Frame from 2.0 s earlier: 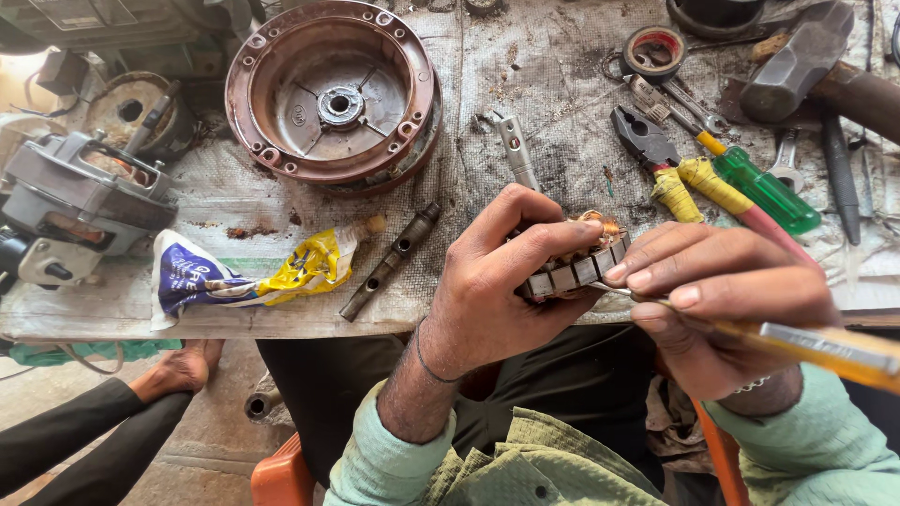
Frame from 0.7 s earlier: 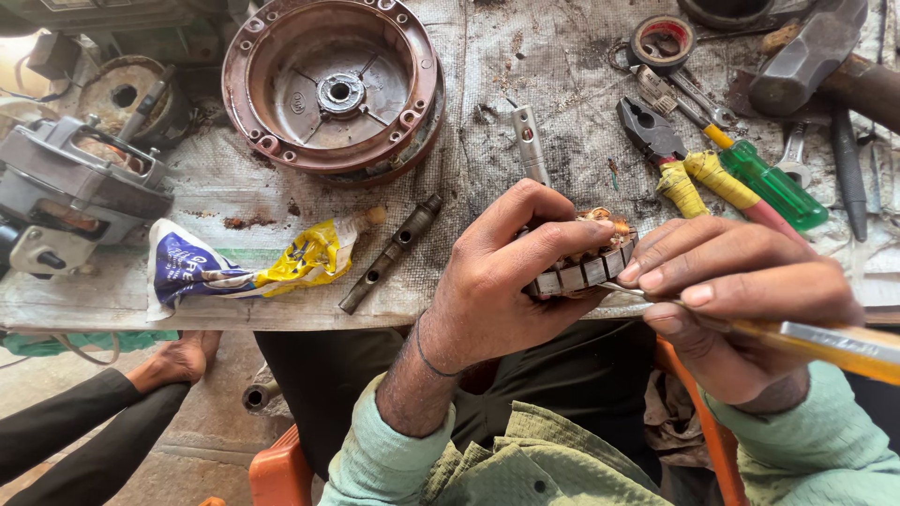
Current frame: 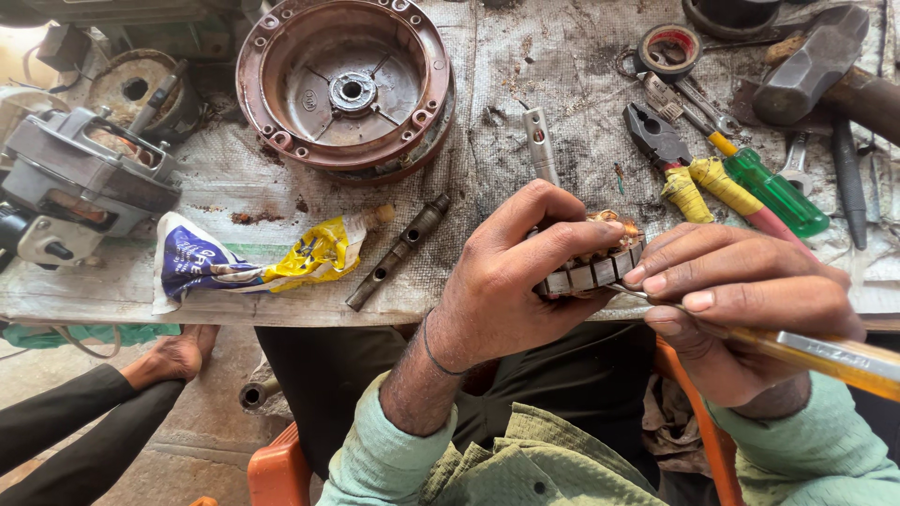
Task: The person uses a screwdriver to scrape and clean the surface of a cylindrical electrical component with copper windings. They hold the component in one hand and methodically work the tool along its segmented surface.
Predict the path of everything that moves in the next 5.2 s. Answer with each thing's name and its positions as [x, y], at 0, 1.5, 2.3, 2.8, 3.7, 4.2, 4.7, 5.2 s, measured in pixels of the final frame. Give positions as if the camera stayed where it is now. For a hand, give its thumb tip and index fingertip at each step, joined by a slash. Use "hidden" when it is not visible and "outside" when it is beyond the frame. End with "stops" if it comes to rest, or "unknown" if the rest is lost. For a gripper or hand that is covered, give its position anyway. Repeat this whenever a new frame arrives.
copper-wound stator with metal shaft: [591, 260] [587, 251] [554, 262] [568, 261] [572, 237] [565, 245] [580, 253] [593, 268]
orange tester screwdriver: [787, 344] [699, 315] [622, 326] [654, 328] [651, 259] [643, 272] [671, 310] [695, 364]
left hand: [607, 288]/[612, 235] [612, 279]/[617, 217] [580, 285]/[580, 226] [597, 283]/[588, 227] [586, 265]/[589, 207] [588, 264]/[585, 213] [606, 274]/[593, 227] [611, 290]/[594, 243]
right hand: [657, 305]/[710, 294] [612, 290]/[630, 270] [589, 304]/[585, 274] [579, 326]/[601, 273] [611, 271]/[622, 244] [595, 274]/[622, 239] [611, 323]/[638, 273] [622, 346]/[632, 293]

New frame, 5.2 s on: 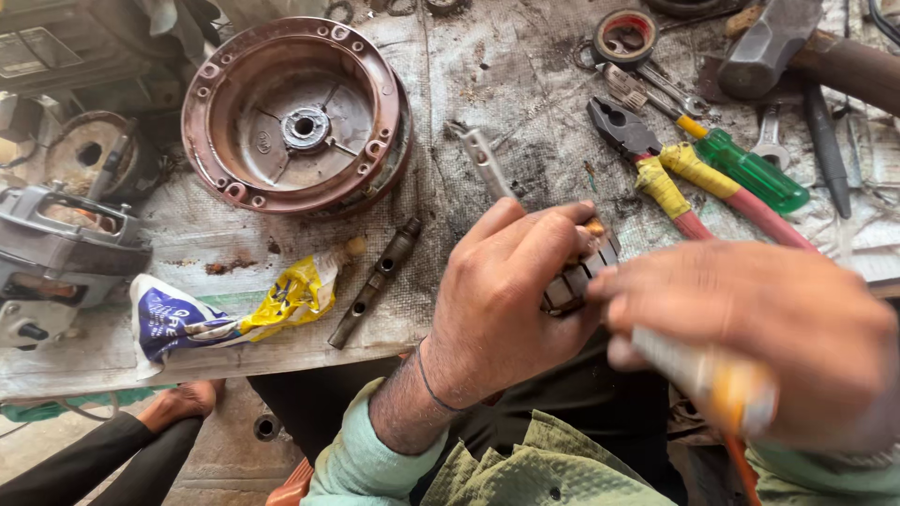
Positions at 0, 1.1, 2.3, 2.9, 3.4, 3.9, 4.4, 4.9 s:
orange tester screwdriver: [686, 365] [620, 378] [699, 322] [732, 339] [733, 340] [719, 335] [747, 365] [724, 382]
left hand: [599, 289]/[573, 247] [586, 288]/[568, 240] [590, 285]/[582, 217] [589, 289]/[578, 221] [597, 294]/[577, 233] [597, 297]/[584, 251] [600, 291]/[578, 238] [604, 290]/[581, 237]
right hand: [612, 351]/[613, 299] [598, 354]/[602, 310] [635, 316]/[643, 288] [650, 331]/[674, 288] [649, 340]/[656, 309] [645, 341]/[662, 323] [682, 356]/[692, 308] [685, 431]/[643, 408]

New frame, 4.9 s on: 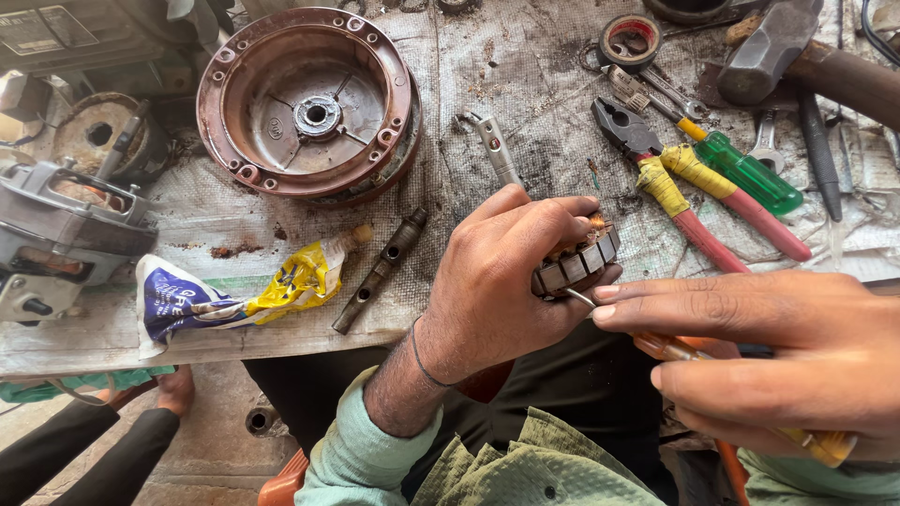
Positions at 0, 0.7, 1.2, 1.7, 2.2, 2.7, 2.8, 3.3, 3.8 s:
orange tester screwdriver: [717, 374] [735, 327] [749, 347] [726, 361] [736, 338] [749, 361] [735, 361] [725, 366] [707, 388]
left hand: [603, 286]/[582, 232] [593, 298]/[592, 249] [586, 291]/[581, 236] [590, 293]/[582, 235] [594, 299]/[592, 251] [590, 294]/[581, 242] [590, 294]/[581, 242] [589, 293]/[581, 241] [587, 304]/[591, 248]
right hand: [679, 422]/[639, 397] [702, 350]/[673, 321] [683, 337]/[688, 320] [673, 377]/[655, 355] [681, 345]/[659, 313] [671, 341]/[675, 324] [668, 364]/[641, 332] [668, 378]/[645, 345] [660, 383]/[646, 333]

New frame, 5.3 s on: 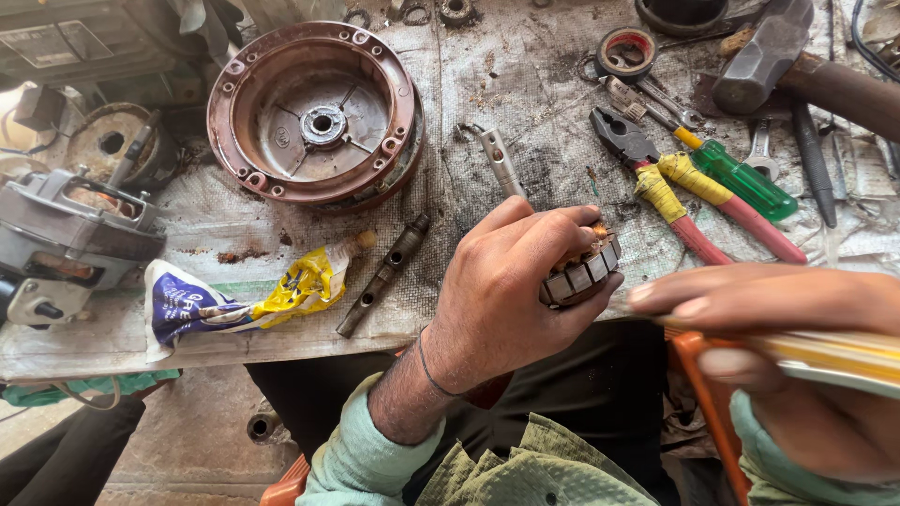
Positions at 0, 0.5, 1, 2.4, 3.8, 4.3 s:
copper-wound stator with metal shaft: [581, 264] [580, 264] [581, 262] [570, 259] [581, 248] [596, 248]
orange tester screwdriver: [780, 346] [764, 353] [732, 349] [767, 296] [779, 340] [774, 315]
left hand: [605, 287]/[584, 244] [596, 295]/[585, 240] [590, 303]/[592, 222] [619, 288]/[590, 220] [582, 281]/[573, 231] [611, 282]/[605, 217]
right hand: [688, 328]/[673, 284] [666, 337]/[635, 294] [628, 334]/[639, 290] [681, 266]/[687, 238] [739, 338]/[720, 284] [697, 315]/[694, 274]

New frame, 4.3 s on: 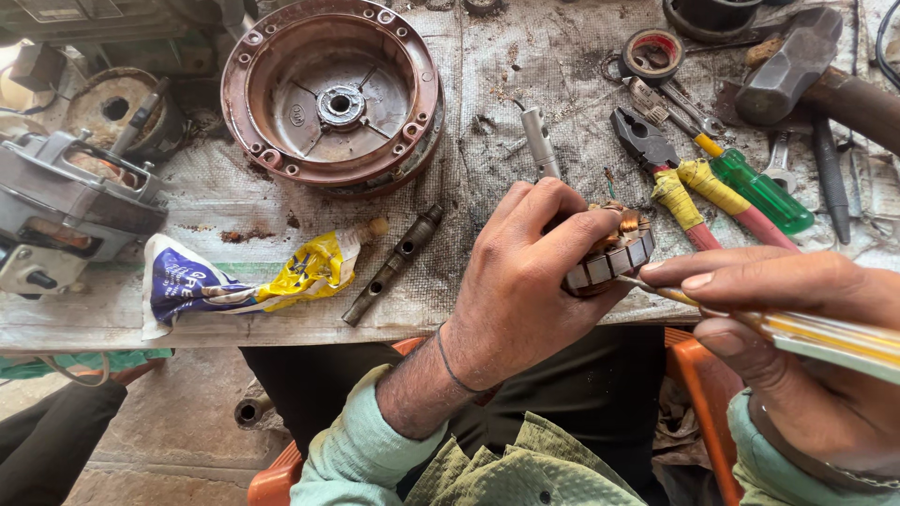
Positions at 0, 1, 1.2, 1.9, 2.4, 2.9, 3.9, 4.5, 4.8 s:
orange tester screwdriver: [787, 327] [779, 307] [797, 314] [763, 366] [786, 286] [737, 385] [759, 332] [717, 346] [709, 351]
left hand: [620, 285]/[620, 220] [624, 283]/[628, 224] [629, 282]/[622, 227] [626, 278]/[620, 218] [642, 275]/[625, 216] [622, 271]/[621, 219] [616, 270]/[610, 212] stops
right hand: [709, 324]/[709, 283] [687, 302]/[695, 267] [737, 305]/[737, 253] [669, 330]/[694, 285] [725, 295]/[736, 262] [681, 341]/[672, 292] [679, 316]/[653, 259] [647, 331]/[643, 266] [657, 345]/[640, 288]

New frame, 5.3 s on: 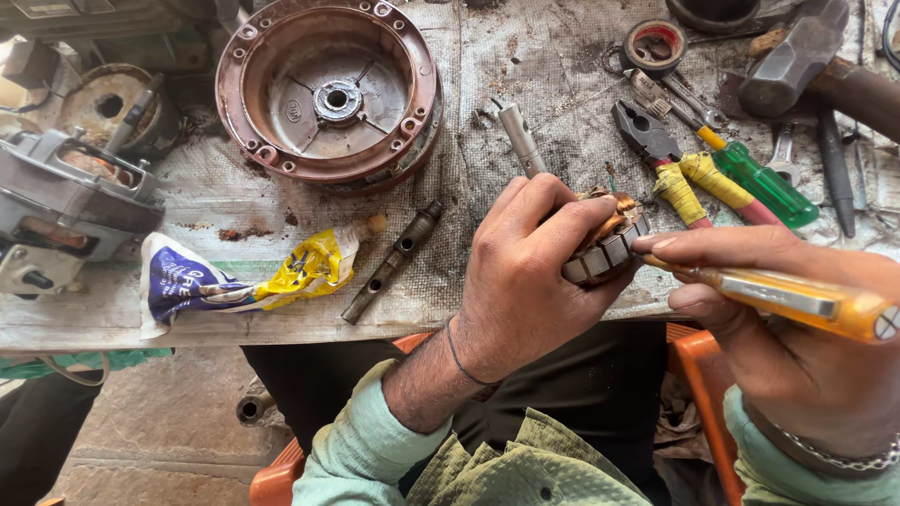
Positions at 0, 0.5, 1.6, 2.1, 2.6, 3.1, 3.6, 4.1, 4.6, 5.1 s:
orange tester screwdriver: [766, 292] [754, 322] [776, 291] [763, 295] [673, 354] [611, 368] [739, 298] [750, 268] [777, 297] [753, 303]
left hand: [624, 263]/[612, 209] [625, 265]/[611, 212] [623, 271]/[611, 205] [621, 270]/[613, 208] [612, 268]/[610, 210] [605, 272]/[603, 214] [616, 261]/[597, 208] [616, 261]/[599, 206] [619, 268]/[607, 206] [611, 264]/[601, 205]
right hand: [692, 269]/[684, 236] [677, 305]/[673, 269] [702, 299]/[696, 255] [653, 313]/[644, 249] [602, 350]/[616, 292] [576, 351]/[590, 297] [630, 288]/[643, 251] [658, 279]/[658, 245] [717, 301]/[709, 263] [660, 297]/[666, 257]

